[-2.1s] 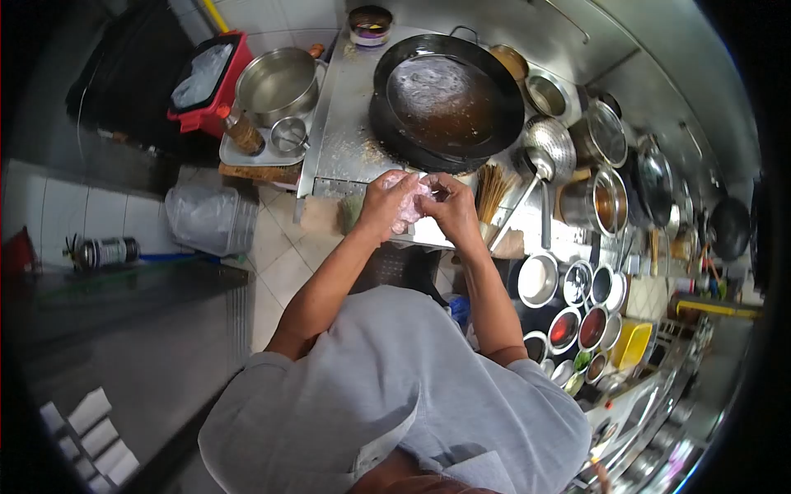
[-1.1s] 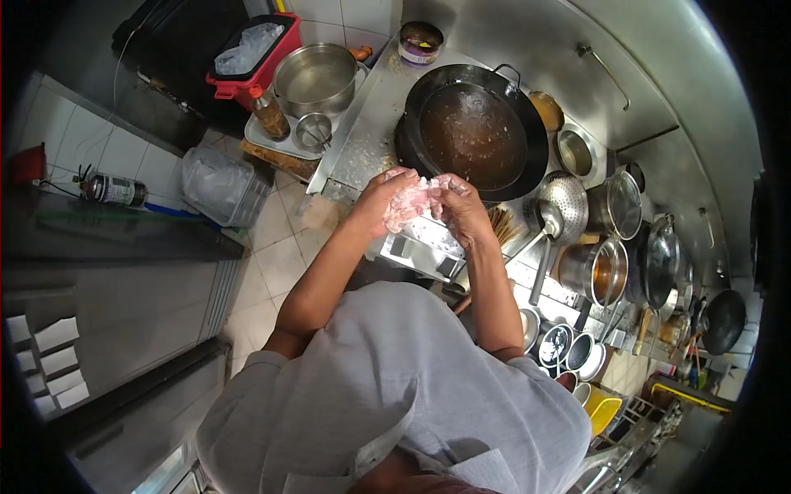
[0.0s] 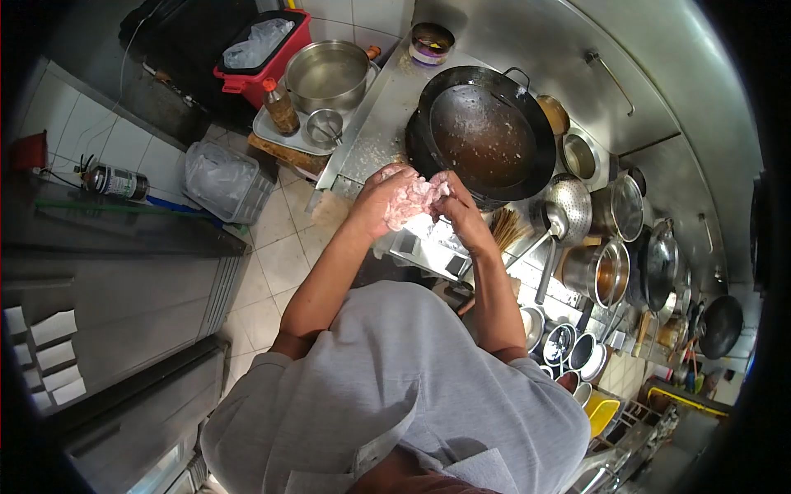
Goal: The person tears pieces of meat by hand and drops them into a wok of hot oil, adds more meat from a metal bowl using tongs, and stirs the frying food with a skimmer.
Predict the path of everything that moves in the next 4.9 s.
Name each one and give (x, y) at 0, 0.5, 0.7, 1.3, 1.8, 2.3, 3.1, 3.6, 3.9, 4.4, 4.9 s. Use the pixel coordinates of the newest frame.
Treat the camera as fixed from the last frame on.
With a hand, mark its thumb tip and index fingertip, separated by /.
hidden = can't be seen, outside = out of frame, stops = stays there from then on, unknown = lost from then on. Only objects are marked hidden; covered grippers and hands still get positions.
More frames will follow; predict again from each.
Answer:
clump of raw floured meat: (409, 199) (401, 198) (408, 202) (430, 216) (411, 205) (404, 200) (415, 204) (416, 209) (405, 204) stops
small piece of meat: hidden (453, 201) (457, 206) (455, 234) (480, 213) (519, 175) (511, 154) stops
small piece of meat: hidden hidden hidden hidden hidden hidden hidden hidden (471, 218) (481, 204) (480, 205)
left hand: (408, 171)/(411, 171) (399, 171)/(402, 168) (407, 177)/(411, 176) (434, 192)/(434, 189) (405, 184)/(411, 179) (398, 197)/(404, 175) (411, 188)/(419, 176) (416, 190)/(427, 185) (400, 181)/(418, 181) stops
right hand: (436, 191)/(433, 189) (461, 180)/(456, 193) (462, 188)/(457, 189) (446, 194)/(431, 191) (483, 178)/(475, 202) (513, 165)/(525, 168) (436, 201)/(435, 195) (448, 187)/(446, 196) (469, 185)/(463, 198) (481, 186)/(476, 195) (479, 180)/(473, 182)

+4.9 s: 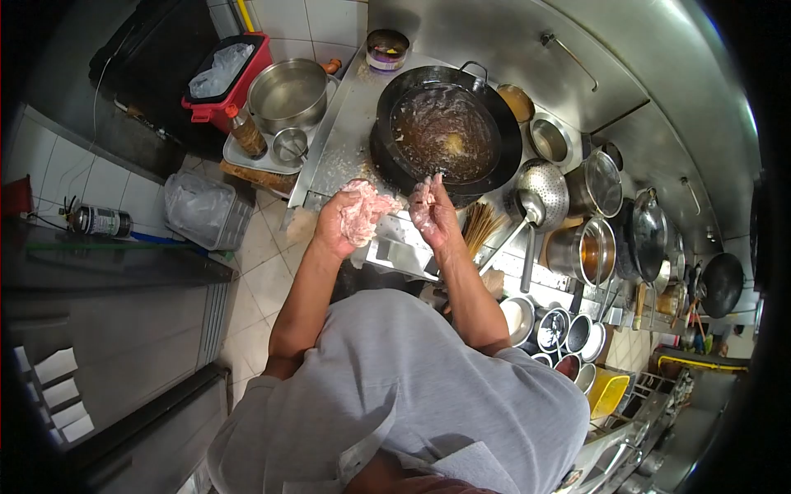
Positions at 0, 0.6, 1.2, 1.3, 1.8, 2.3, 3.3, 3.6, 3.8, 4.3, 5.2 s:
clump of raw floured meat: (362, 211) (358, 210) (359, 207) (359, 209) (363, 208) (373, 210) (368, 220) (348, 220) (343, 222) (382, 212) (366, 219)
small piece of meat: (423, 200) (445, 183) (447, 180) (456, 176) (485, 163) (445, 155) (445, 155) (445, 155) (445, 155) (445, 155) hidden
left hand: (354, 193)/(370, 185) (348, 196)/(361, 183) (351, 193)/(363, 182) (350, 194)/(364, 183) (351, 192)/(369, 185) (363, 191)/(381, 184) (366, 202)/(371, 194) (343, 197)/(351, 196) (339, 197)/(344, 195) (389, 207)/(389, 188) (370, 207)/(370, 197)
right hand: (438, 177)/(432, 180) (459, 162)/(452, 175) (456, 158)/(451, 181) (457, 154)/(469, 164) (483, 162)/(490, 162) (418, 179)/(402, 185) (394, 195)/(392, 200) (388, 224)/(390, 218) (385, 218)/(387, 214) (395, 195)/(391, 204) (445, 170)/(449, 189)

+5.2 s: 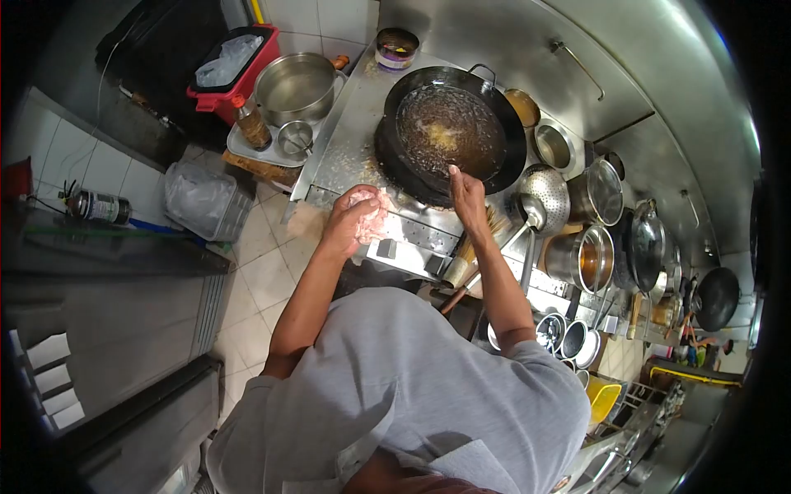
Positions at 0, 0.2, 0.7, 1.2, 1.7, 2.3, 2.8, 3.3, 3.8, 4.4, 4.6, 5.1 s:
clump of raw floured meat: (371, 215) (368, 215) (369, 212) (382, 210) (380, 208) (388, 209) (374, 205) stops
small piece of meat: (452, 173) (475, 169) (486, 161) (464, 148) stops
small piece of meat: hidden hidden hidden hidden hidden (417, 189) (423, 200) (420, 200) (435, 189) (456, 176) (451, 156) (451, 156)
left hand: (375, 203)/(376, 193) (372, 202)/(374, 193) (356, 197)/(376, 188) (387, 198)/(395, 190) (366, 175)/(386, 188) (383, 189)/(387, 186) (377, 187)/(380, 181) (374, 189)/(376, 182) (360, 188)/(377, 178) (374, 193)/(382, 179) (382, 191)/(386, 183) (376, 176)/(385, 185)
right hand: (451, 169)/(454, 189) (474, 168)/(473, 169) (487, 159)/(492, 152) (394, 213)/(394, 188) (410, 192)/(406, 187) (413, 191)/(410, 187) (433, 182)/(426, 186) (431, 180)/(420, 177) (448, 157)/(441, 182) (457, 173)/(459, 159) (412, 191)/(414, 168) (411, 185)/(407, 177)

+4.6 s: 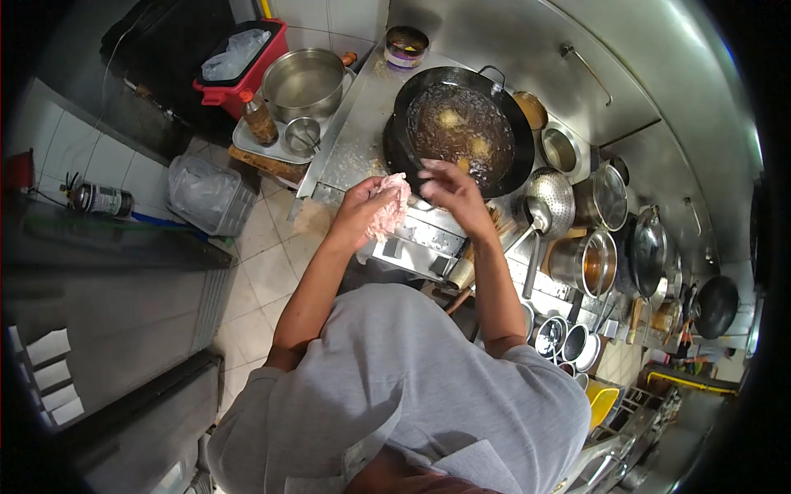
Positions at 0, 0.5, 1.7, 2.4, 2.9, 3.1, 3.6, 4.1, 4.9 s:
clump of raw floured meat: (389, 204) (390, 208) (382, 202) (383, 201) (397, 197) (394, 199) (391, 201) (367, 196) (377, 201)
small piece of meat: hidden (426, 179) (436, 206) (441, 149) (441, 149) hidden hidden hidden hidden
small piece of meat: hidden hidden hidden hidden hidden hidden hidden (433, 204) (495, 166)
left hand: (394, 192)/(398, 184) (389, 177)/(397, 186) (374, 181)/(380, 175) (385, 190)/(383, 182) (400, 197)/(394, 176) (401, 200)/(398, 180) (383, 187)/(381, 174) (357, 181)/(359, 167) (363, 192)/(374, 174)
right hand: (425, 192)/(426, 169) (424, 187)/(420, 179) (445, 172)/(440, 195) (424, 163)/(419, 165) (417, 180)/(413, 177) (411, 188)/(408, 182) (418, 188)/(408, 183) (440, 182)/(432, 197) (489, 163)/(498, 158)

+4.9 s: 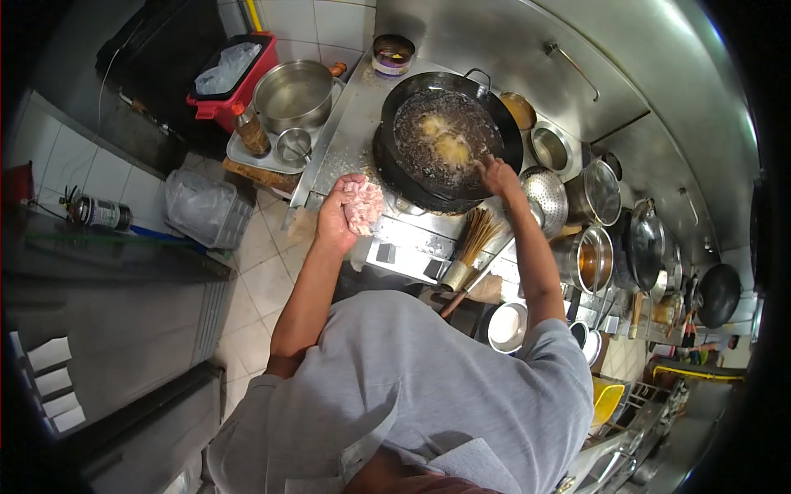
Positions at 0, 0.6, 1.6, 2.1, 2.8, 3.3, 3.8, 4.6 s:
clump of raw floured meat: (363, 205) (380, 189) (386, 197) (380, 190) (380, 188) (368, 183) (363, 177) (371, 185)
small piece of meat: (482, 167) (475, 150) hidden hidden hidden hidden hidden hidden
small piece of meat: hidden hidden hidden hidden (417, 191) (417, 195) (439, 205) (486, 169)
left hand: (349, 197)/(360, 179) (371, 191)/(370, 161) (372, 194)/(392, 179) (385, 200)/(385, 180) (384, 192)/(379, 173) (380, 197)/(374, 170) (366, 186)/(367, 161) (374, 186)/(371, 172)
right hand: (476, 164)/(486, 159) (377, 215)/(397, 177) (393, 211)/(399, 188) (399, 199)/(402, 182) (410, 191)/(410, 181) (422, 193)/(417, 193) (451, 186)/(444, 194) (485, 161)/(497, 160)

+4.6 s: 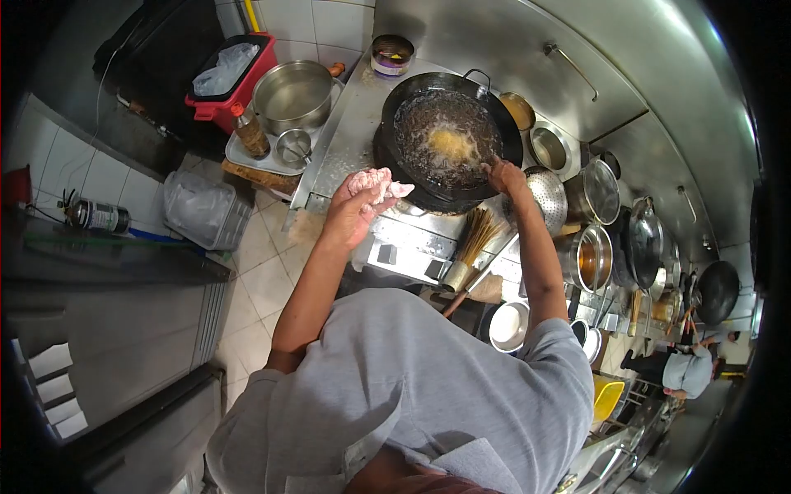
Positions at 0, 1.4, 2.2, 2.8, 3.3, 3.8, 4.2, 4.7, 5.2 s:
clump of raw floured meat: (374, 186) (387, 190) (342, 192) (339, 197) (365, 196) (375, 199) (372, 201) (372, 192) (363, 194)
small piece of meat: hidden (409, 221) (406, 151) (402, 127) stops
small piece of meat: hidden hidden hidden hidden hidden hidden (404, 189) (403, 199) (439, 199)
left hand: (378, 188)/(374, 173) (394, 198)/(390, 178) (336, 193)/(339, 177) (340, 191)/(342, 182) (362, 184)/(365, 184) (368, 181)/(376, 186) (365, 184)/(370, 187) (378, 192)/(378, 182) (369, 192)/(365, 181)
right hand: (485, 162)/(497, 161) (414, 197)/(404, 197) (416, 143)/(423, 156) (399, 144)/(404, 136) (380, 198)/(384, 190) (392, 196)/(391, 190) (407, 187)/(399, 189) (404, 198)/(403, 204) (455, 183)/(448, 194)

